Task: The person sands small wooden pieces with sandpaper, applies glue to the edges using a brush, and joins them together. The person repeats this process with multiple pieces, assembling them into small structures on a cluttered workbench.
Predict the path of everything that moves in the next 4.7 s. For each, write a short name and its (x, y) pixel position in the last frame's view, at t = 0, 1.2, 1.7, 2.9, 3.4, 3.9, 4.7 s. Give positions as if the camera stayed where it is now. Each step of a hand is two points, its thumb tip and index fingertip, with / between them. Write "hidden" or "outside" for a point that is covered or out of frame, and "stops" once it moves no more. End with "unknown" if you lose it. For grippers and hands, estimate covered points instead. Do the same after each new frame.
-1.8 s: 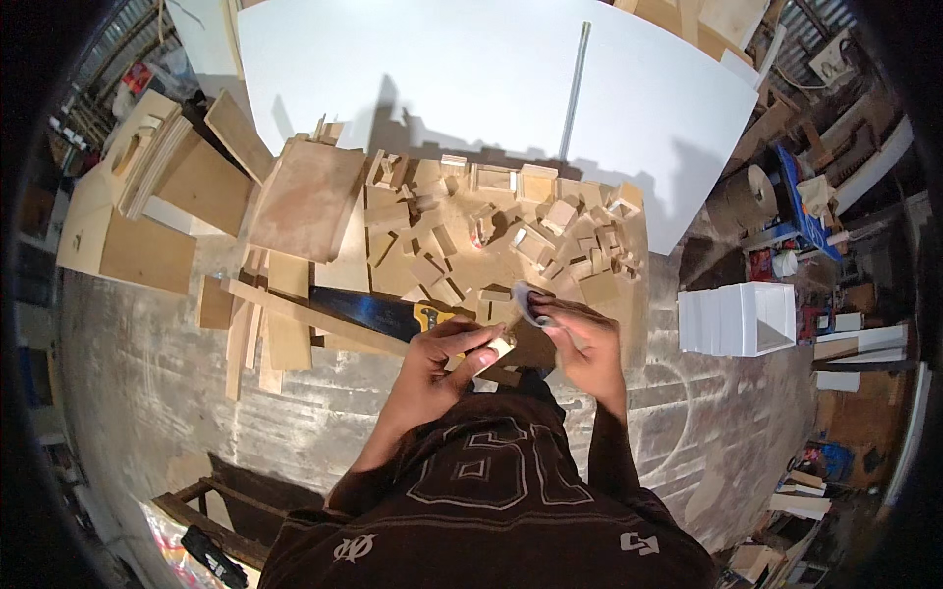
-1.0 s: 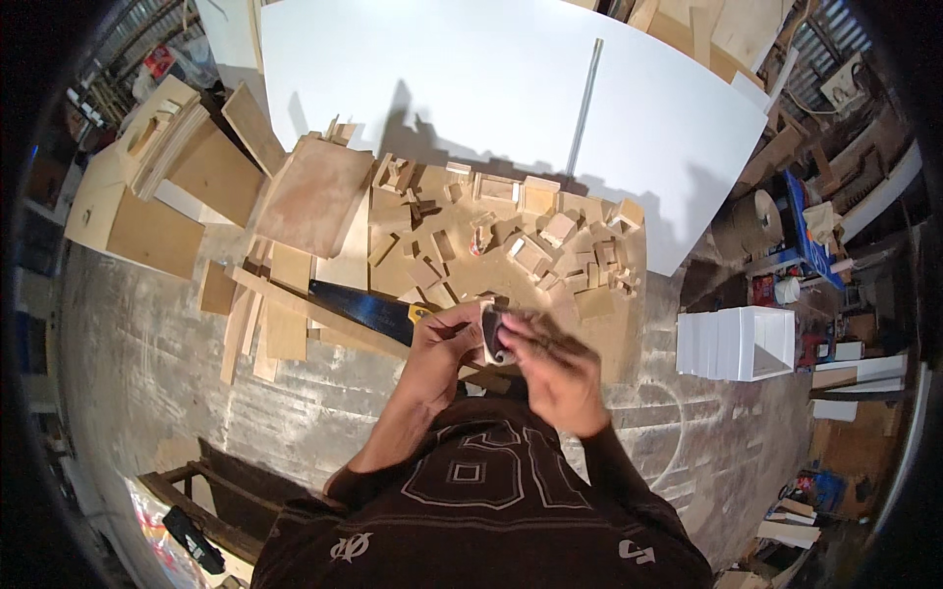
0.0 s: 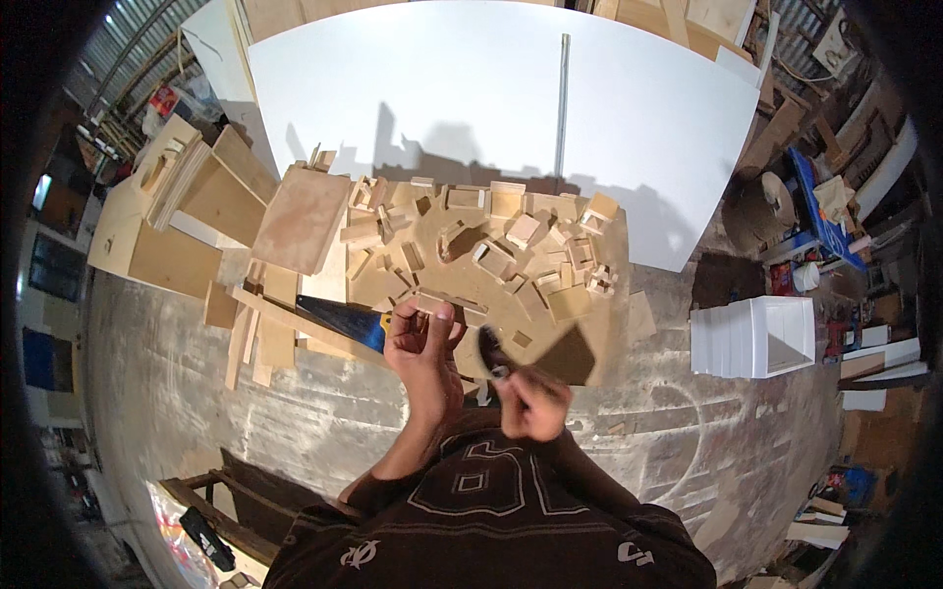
small wooden block: (439, 311) (492, 341) (463, 312) (421, 294) (449, 304) (480, 316) (492, 352)
folded dark sandpaper: (495, 355) (529, 285) (506, 280) (468, 267) (458, 300) (537, 283) (516, 347)
left hand: (442, 309)/(426, 300) (483, 341)/(484, 324) (455, 320)/(457, 300) (412, 319)/(407, 284) (442, 317)/(436, 293) (473, 331)/(463, 302) (487, 343)/(501, 331)
right hand: (504, 382)/(504, 376) (553, 316)/(524, 293) (523, 298)/(502, 285) (492, 305)/(463, 271) (502, 322)/(475, 294) (562, 314)/(540, 295) (553, 364)/(525, 354)

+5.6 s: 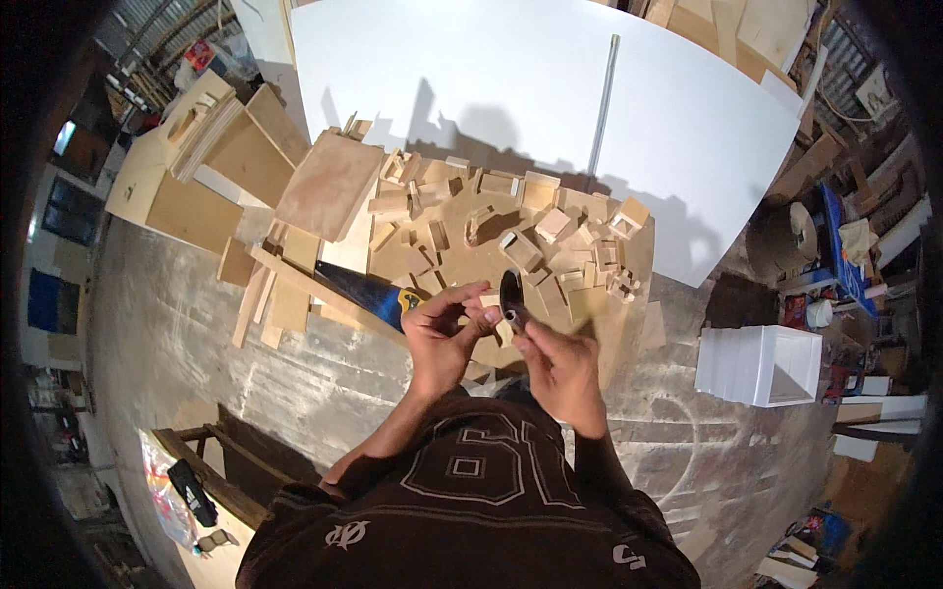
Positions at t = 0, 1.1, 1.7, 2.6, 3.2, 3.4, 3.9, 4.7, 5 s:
small wooden block: (497, 320) (498, 316) (506, 304) (483, 332) (476, 314) (468, 322) (448, 320) (399, 321) (417, 334)
folded dark sandpaper: (511, 300) (531, 307) (561, 282) (535, 298) (487, 329) (517, 262) (460, 263) (602, 356) (600, 339)
left hand: (490, 314)/(483, 288) (513, 329)/(490, 297) (504, 305)/(496, 272) (474, 307)/(495, 303) (467, 305)/(486, 293) (459, 301)/(475, 285) (439, 298)/(452, 285) (394, 304)/(402, 297) (408, 316)/(417, 311)
right hand: (523, 347)/(517, 323) (553, 353)/(554, 333) (557, 329)/(561, 311) (548, 330)/(525, 308) (527, 347)/(491, 339) (540, 301)/(515, 274) (505, 294)/(470, 275) (597, 362)/(606, 353) (595, 344)/(605, 338)

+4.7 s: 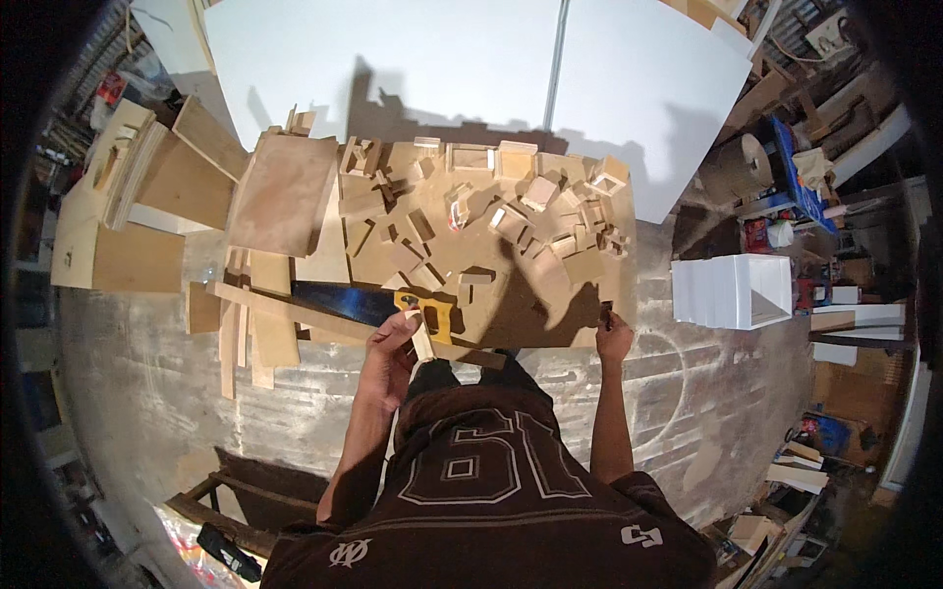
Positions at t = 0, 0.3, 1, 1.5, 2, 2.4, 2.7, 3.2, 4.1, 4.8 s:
small wooden block: (421, 337) (447, 346) (416, 341) (397, 321) hidden hidden hidden hidden (394, 277) hidden
folded dark sandpaper: (606, 314) (599, 297) (589, 300) stops
left hand: (413, 321)/(416, 309) (434, 330)/(439, 320) (404, 330)/(411, 318) (395, 311)/(396, 301) (436, 263)/(430, 250) (464, 233)/(448, 206) (463, 221)/(454, 208) (467, 231)/(454, 208) (392, 282)/(404, 269) (466, 227)/(438, 207)
right hand: (600, 320)/(607, 310) (593, 302)/(600, 294) (496, 227)/(506, 221) (464, 204)/(477, 206) (464, 207)/(472, 210) (461, 213)/(467, 211) (462, 213)/(467, 215) (480, 210)/(483, 210) (464, 202)/(471, 204) (460, 204)/(469, 211)

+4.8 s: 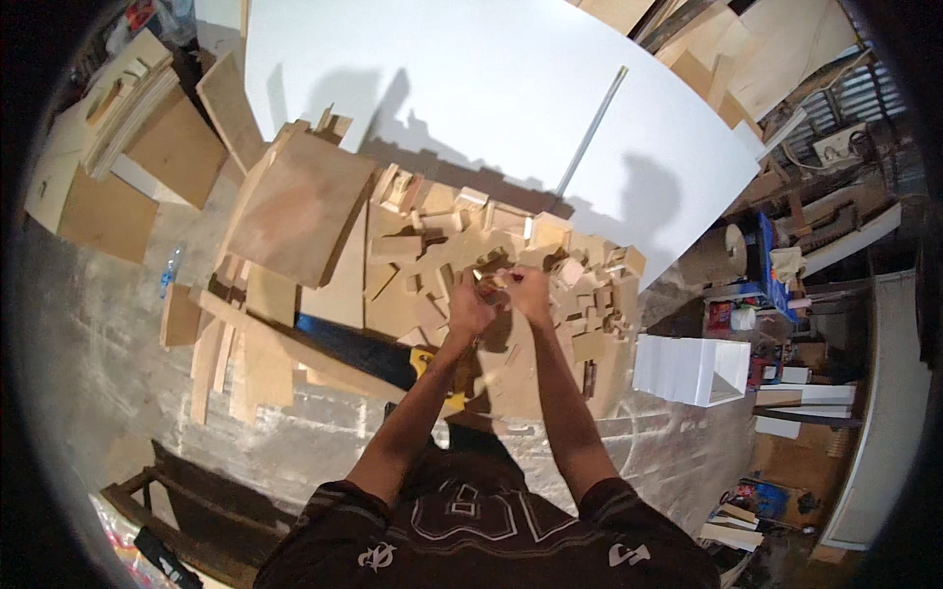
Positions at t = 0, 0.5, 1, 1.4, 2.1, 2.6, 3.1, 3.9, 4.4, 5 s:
wooden glue brush: (502, 277) (513, 279) (512, 278) (518, 279) (547, 264) (513, 270) (506, 285) (504, 287) (526, 287) (506, 351)
left hand: (500, 297)/(477, 270) (506, 293)/(490, 272) (507, 289)/(491, 264) (509, 292)/(494, 264) (508, 290)/(488, 266) (511, 295)/(495, 271) (512, 293)/(497, 272) (500, 280)/(494, 267) (510, 293)/(490, 264) (466, 338)/(469, 317)
right hand: (498, 271)/(502, 279) (512, 272)/(519, 283) (513, 271)/(522, 281) (523, 269)/(529, 281) (567, 259)/(556, 267) (535, 264)/(526, 272) (527, 274)/(517, 275) (531, 279)/(520, 283) (549, 281)/(539, 283) (532, 313)/(506, 320)

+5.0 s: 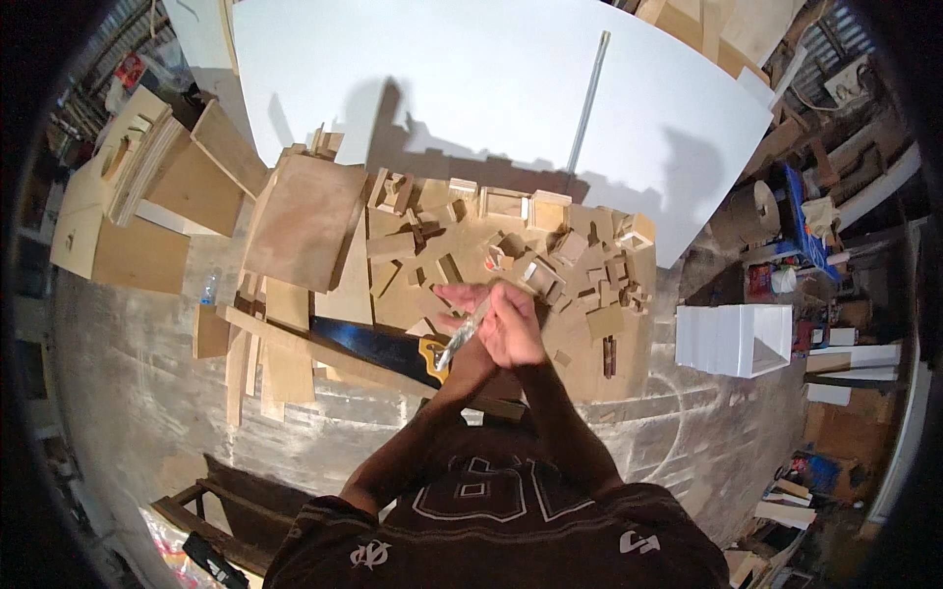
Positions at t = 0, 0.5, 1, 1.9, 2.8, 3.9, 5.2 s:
small wooden block: hidden (521, 363) (557, 370) (535, 396) (542, 410) (564, 417) (566, 421)
wooden glue brush: (469, 327) (609, 313) (642, 347) (643, 355) (638, 399) (618, 397) (631, 393)
left hand: (467, 322)/(468, 301) (526, 368)/(538, 326) (564, 381)/(561, 337) (525, 394)/(546, 352) (553, 424)/(538, 390) (578, 439)/(561, 395) (572, 442)/(568, 401)
right hand: (504, 287)/(478, 298) (666, 304)/(639, 301) (677, 362)/(669, 347) (669, 365)/(668, 352) (661, 405)/(661, 385) (636, 401)/(645, 383) (657, 382)/(660, 368)

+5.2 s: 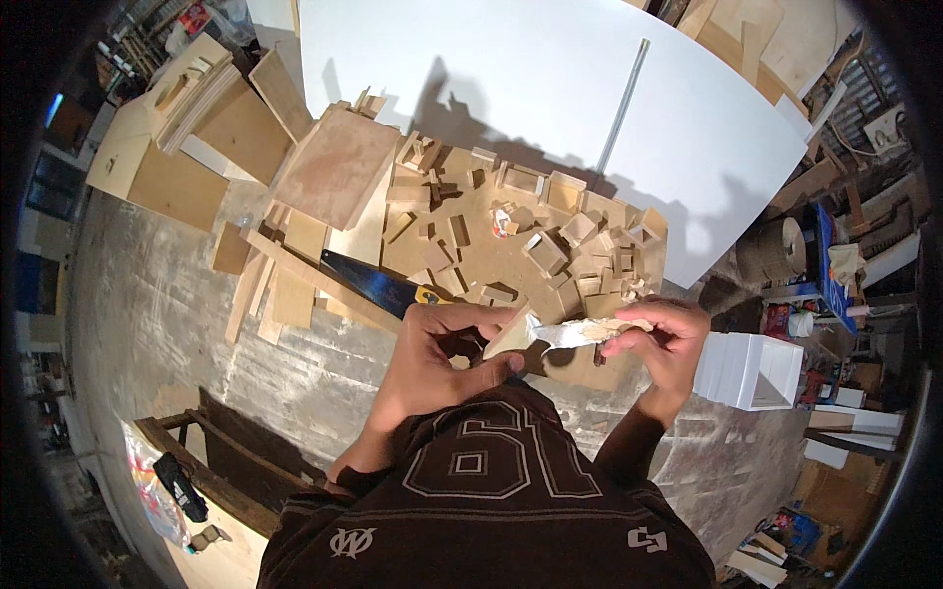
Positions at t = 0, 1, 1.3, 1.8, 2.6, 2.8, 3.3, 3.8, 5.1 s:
small wooden block: (511, 337) (503, 363) (504, 373) (502, 372) (500, 353) (483, 355) (447, 349) (446, 362) (392, 339)
wooden glue brush: (588, 331) (594, 341) (594, 354) (580, 349) (586, 315) (551, 339) (524, 334) (525, 336) (532, 227)
left hand: (514, 361)/(516, 318) (498, 385)/(515, 350) (497, 393)/(514, 359) (497, 395)/(513, 357) (493, 374)/(500, 345) (486, 372)/(490, 341) (451, 369)/(456, 338) (447, 381)/(459, 349) (395, 355)/(393, 337)
right hand: (617, 326)/(619, 308) (615, 335)/(615, 316) (616, 344)/(615, 327) (609, 340)/(606, 323) (611, 314)/(609, 295) (581, 324)/(576, 308) (554, 326)/(548, 308) (553, 329)/(546, 310) (536, 220)/(539, 234)

